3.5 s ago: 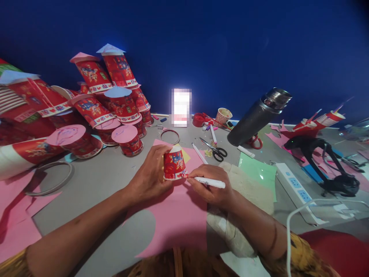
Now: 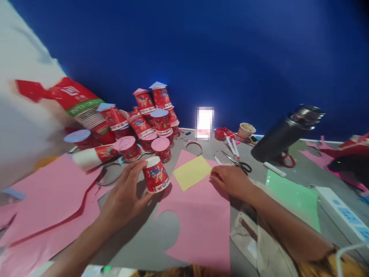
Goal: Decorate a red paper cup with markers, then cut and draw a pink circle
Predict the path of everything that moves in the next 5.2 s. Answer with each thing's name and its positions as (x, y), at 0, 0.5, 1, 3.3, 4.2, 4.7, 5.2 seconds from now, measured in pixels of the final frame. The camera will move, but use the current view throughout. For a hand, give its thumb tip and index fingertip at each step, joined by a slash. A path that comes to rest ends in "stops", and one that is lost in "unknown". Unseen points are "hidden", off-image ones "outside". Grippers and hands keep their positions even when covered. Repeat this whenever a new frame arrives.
red paper cup with white base: (156, 175) (189, 166) (144, 177) (138, 178) stops
pink paper sheet: (49, 196) (49, 196) (49, 196) (175, 208) (203, 189) (198, 200) (197, 200)
left hand: (156, 187)/(150, 163) (184, 180)/(186, 159) (143, 194)/(137, 174) (139, 242)/(162, 225) (176, 202)/(185, 193) (190, 194)/(196, 183) (209, 221)/(211, 185)
right hand: (210, 175)/(211, 177) (214, 170)/(213, 173) (211, 174)/(210, 176) (212, 172)/(210, 173) (220, 166)/(216, 161) (215, 166)/(212, 160) (219, 164)/(221, 159)

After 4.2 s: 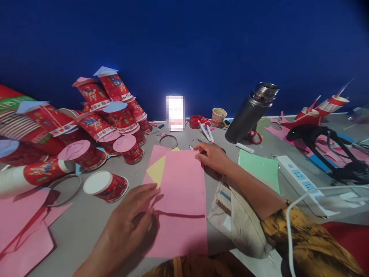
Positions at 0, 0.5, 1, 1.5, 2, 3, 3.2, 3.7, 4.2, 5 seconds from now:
white marker with blue end: (191, 148) (193, 149) (194, 151) (197, 145) (185, 135) (181, 159) (182, 155) (200, 149) (204, 144) (202, 146)
pink paper sheet: (180, 183) (177, 194) stops
thin metal bangle ring: (169, 142) (169, 142) (169, 142) (169, 142) (169, 142) (174, 164) (171, 168) (172, 167) (182, 167) (182, 166)
left hand: (150, 204)/(160, 192) (167, 191)/(173, 179) (190, 211)/(190, 177) (190, 214)/(190, 177) (191, 213)/(192, 179) (185, 195)/(182, 203) (176, 187)/(178, 189) (169, 178)/(173, 180) (174, 182)/(179, 175) (177, 193)/(184, 180)
right hand: (198, 156)/(193, 152) (192, 157)/(189, 151) (197, 154)/(198, 149) (199, 154)/(195, 156) (187, 144)/(188, 147) (186, 170)/(184, 171) (183, 172)/(178, 165) (196, 155)/(190, 152) (201, 150)/(194, 147) (199, 151)/(193, 147)

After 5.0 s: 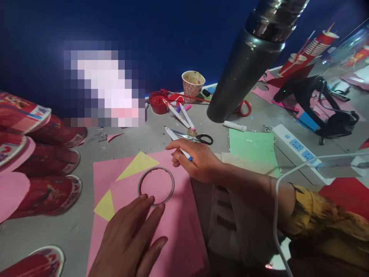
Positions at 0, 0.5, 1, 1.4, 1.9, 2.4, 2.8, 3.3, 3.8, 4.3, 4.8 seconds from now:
white marker with blue end: (179, 144) (177, 147) (175, 148) (174, 148) (174, 146) (174, 147) (182, 147) (174, 161) (167, 175) (162, 178) (160, 188)
right hand: (176, 155)/(165, 151) (174, 159)/(163, 155) (174, 162)/(161, 156) (174, 162)/(161, 157) (178, 163)/(159, 157) (180, 164)/(159, 156) (173, 151)/(164, 147) (167, 163)/(167, 163) (159, 181)/(158, 176) (153, 186)/(153, 179) (147, 198)/(151, 192)

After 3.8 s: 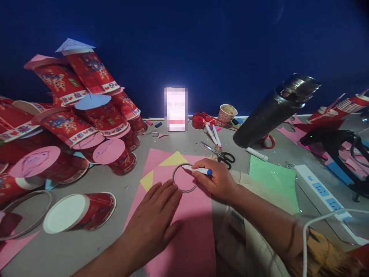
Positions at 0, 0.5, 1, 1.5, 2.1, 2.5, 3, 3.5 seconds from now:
white marker with blue end: (198, 170) (193, 172) (190, 178) (194, 177) (185, 159) (178, 157) (187, 174) (205, 168)
left hand: (175, 214)/(183, 194) (180, 216)/(183, 195) (180, 216)/(184, 194) (181, 215)/(184, 197) (183, 212)/(183, 199) (183, 212)/(183, 198) (181, 211)/(184, 196) (180, 210)/(183, 199)
right hand: (192, 172)/(190, 169) (188, 174)/(186, 171) (183, 180)/(183, 179) (187, 169)/(193, 178) (179, 163)/(186, 163) (172, 160)/(179, 156) (178, 177)/(180, 174) (200, 164)/(199, 168)

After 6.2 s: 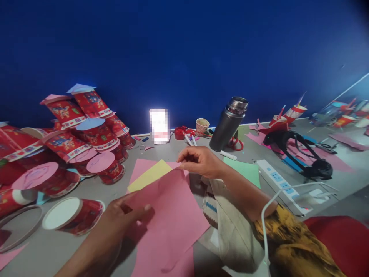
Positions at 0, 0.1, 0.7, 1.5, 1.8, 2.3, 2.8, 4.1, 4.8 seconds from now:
pink paper sheet: (167, 215) (169, 208) (161, 202) (159, 195) (159, 195) (160, 196) (159, 196) (152, 198) (150, 199)
black-handled scissors: (193, 158) (193, 158) (198, 159) (191, 160) (186, 164) (184, 169) (184, 169) (187, 169) (189, 169)
left hand: (155, 204)/(147, 199) (157, 199)/(148, 200) (154, 190)/(151, 181) (144, 181)/(144, 177) (142, 182)/(144, 174) (143, 182)/(147, 175) (143, 181)/(146, 175) (142, 180)/(143, 177) (141, 179)/(141, 181)
right hand: (179, 167)/(177, 164) (191, 151)/(190, 151) (200, 162)/(203, 160) (186, 169)/(191, 170) (186, 169)/(185, 175) (181, 182)/(187, 179) (180, 180)/(189, 180) (185, 181)/(193, 181) (187, 179)/(196, 181)

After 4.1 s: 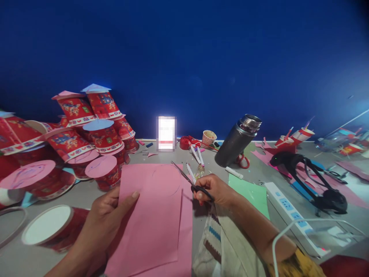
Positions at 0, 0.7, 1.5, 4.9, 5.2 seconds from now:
pink paper sheet: (152, 215) (149, 216) (144, 225) hidden hidden
black-handled scissors: (193, 185) (195, 185) (199, 186) (191, 203) (191, 204)
right hand: (192, 200)/(198, 199) (193, 198)/(201, 199) (200, 196)/(207, 198) (188, 222)/(190, 223) (187, 223)/(190, 222)

